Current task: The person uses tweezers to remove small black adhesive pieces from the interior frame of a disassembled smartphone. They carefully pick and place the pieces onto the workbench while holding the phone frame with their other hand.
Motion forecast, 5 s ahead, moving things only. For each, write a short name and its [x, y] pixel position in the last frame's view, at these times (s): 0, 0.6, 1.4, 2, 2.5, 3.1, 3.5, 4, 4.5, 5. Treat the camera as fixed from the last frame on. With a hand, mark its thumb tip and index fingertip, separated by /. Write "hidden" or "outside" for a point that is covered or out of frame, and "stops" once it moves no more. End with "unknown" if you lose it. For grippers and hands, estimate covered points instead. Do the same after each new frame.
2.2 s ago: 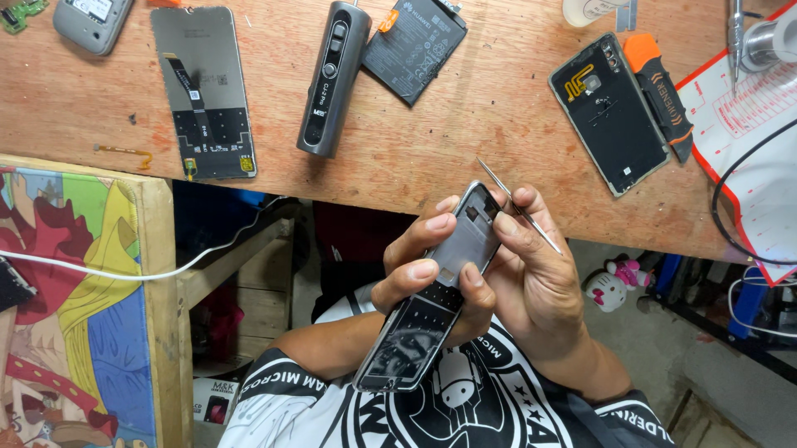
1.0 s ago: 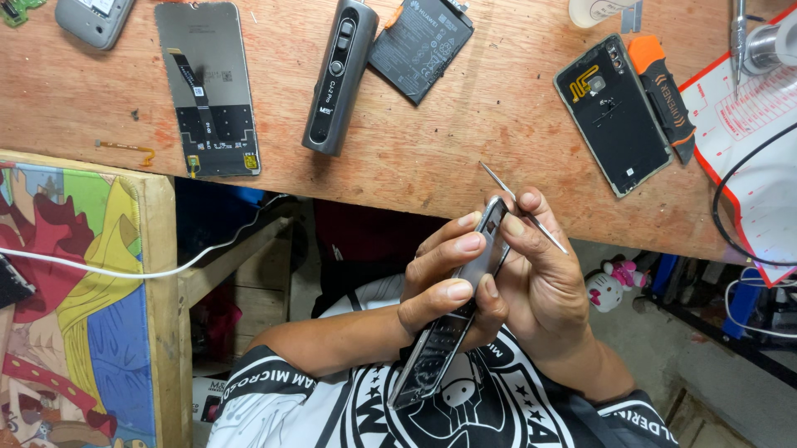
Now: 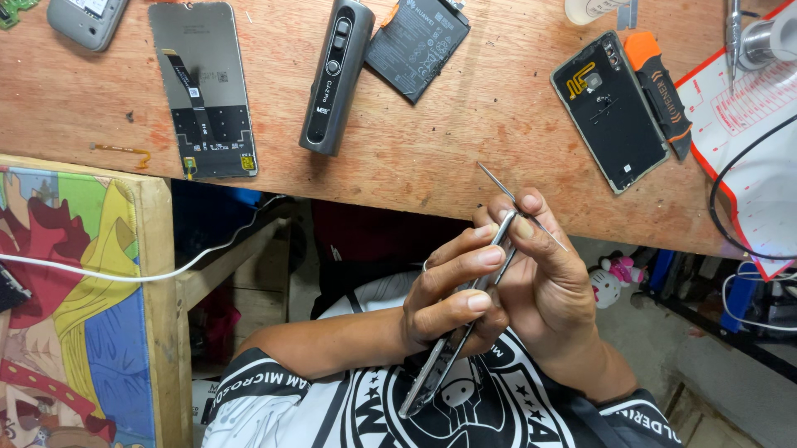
smartphone inner frame: [458, 311] [419, 301] [391, 263] [391, 270] [390, 234] [412, 178] [384, 160] [393, 158] [412, 173] [411, 175]
metal tweezers: [521, 207] [595, 200] [638, 211] [566, 208] [557, 194] [548, 204] [574, 232] [547, 231] [517, 235] [500, 240]
left hand: [505, 308]/[475, 295] [469, 295]/[432, 250] [433, 265]/[413, 203] [435, 270]/[413, 212] [427, 242]/[414, 180] [446, 246]/[453, 153] [414, 197]/[429, 144] [403, 183]/[441, 145] [362, 182]/[451, 165] [374, 188]/[446, 172]
right hand: [524, 226]/[528, 206] [535, 238]/[573, 217] [583, 207]/[618, 215] [518, 209]/[539, 210] [507, 225]/[523, 186] [508, 212]/[527, 206] [610, 252]/[561, 179] [565, 226]/[533, 207] [496, 214]/[498, 195] [480, 212]/[479, 203]

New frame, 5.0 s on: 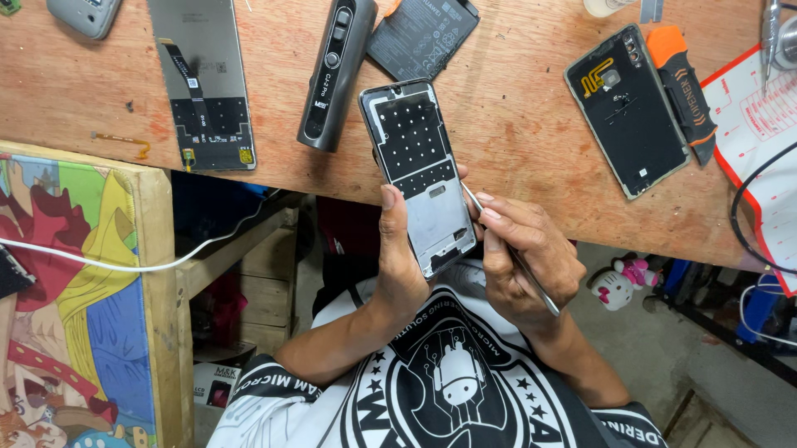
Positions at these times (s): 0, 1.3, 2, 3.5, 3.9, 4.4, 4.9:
smartphone inner frame: [418, 177] [416, 182] [415, 189] [423, 191] [426, 192] [428, 195] [437, 214]
metal tweezers: [511, 249] [509, 248] [507, 239] [493, 260] [487, 231] [488, 227] [491, 225]
left hand: [378, 191]/[456, 173] [386, 206]/[453, 180] [378, 209]/[460, 191] [401, 205]/[454, 192] [410, 211]/[468, 220] [410, 215]/[472, 205] [417, 230]/[475, 245]
right hand: [490, 218]/[489, 210] [493, 217]/[487, 212] [486, 209]/[485, 203] [476, 235]/[471, 223] [468, 208]/[462, 191] [467, 203]/[464, 187] [474, 212]/[468, 193]

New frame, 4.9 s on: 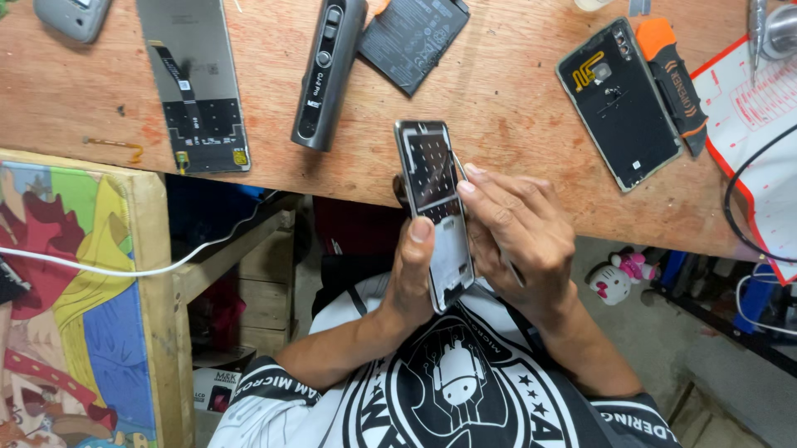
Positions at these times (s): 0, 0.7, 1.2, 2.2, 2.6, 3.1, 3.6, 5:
smartphone inner frame: [435, 213] [437, 232] [437, 235] [433, 235] [431, 234] [429, 237] [429, 238] [451, 254]
metal tweezers: [489, 223] [489, 273] [490, 274] [482, 231] [485, 245] [479, 226] [515, 197] [577, 146]
left hand: [416, 229]/[474, 244] [413, 243]/[464, 264] [412, 243]/[469, 269] [410, 247]/[472, 239] [407, 247]/[471, 235] [403, 245]/[472, 237] [388, 246]/[467, 238] [402, 262]/[494, 262]
right hand: [472, 210]/[466, 190] [479, 267]/[471, 234] [479, 263]/[470, 232] [472, 227]/[462, 191] [474, 237]/[466, 205] [465, 218]/[456, 185] [494, 207]/[491, 168] [521, 162]/[549, 150]

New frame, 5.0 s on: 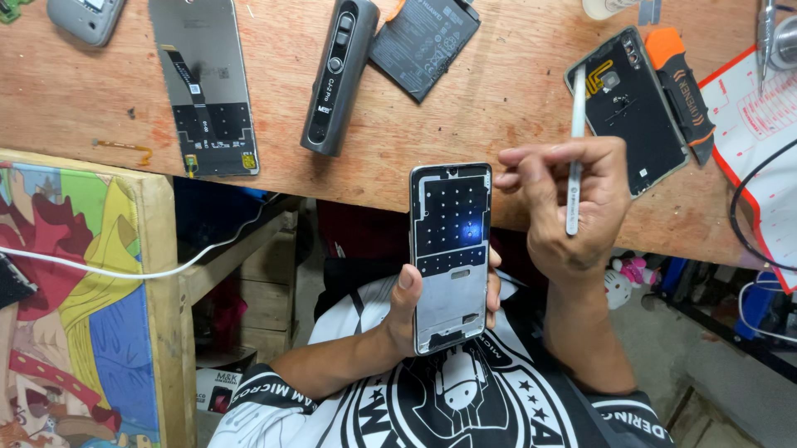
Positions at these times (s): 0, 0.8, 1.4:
smartphone inner frame: [450, 258] [402, 242] [382, 223]
metal tweezers: [575, 152] [565, 181] [522, 256]
left hand: [401, 265]/[493, 266] [475, 263]/[409, 168] [438, 240]/[392, 177]
right hand: [520, 167]/[547, 155] [554, 203]/[534, 173] [502, 237]/[527, 231]

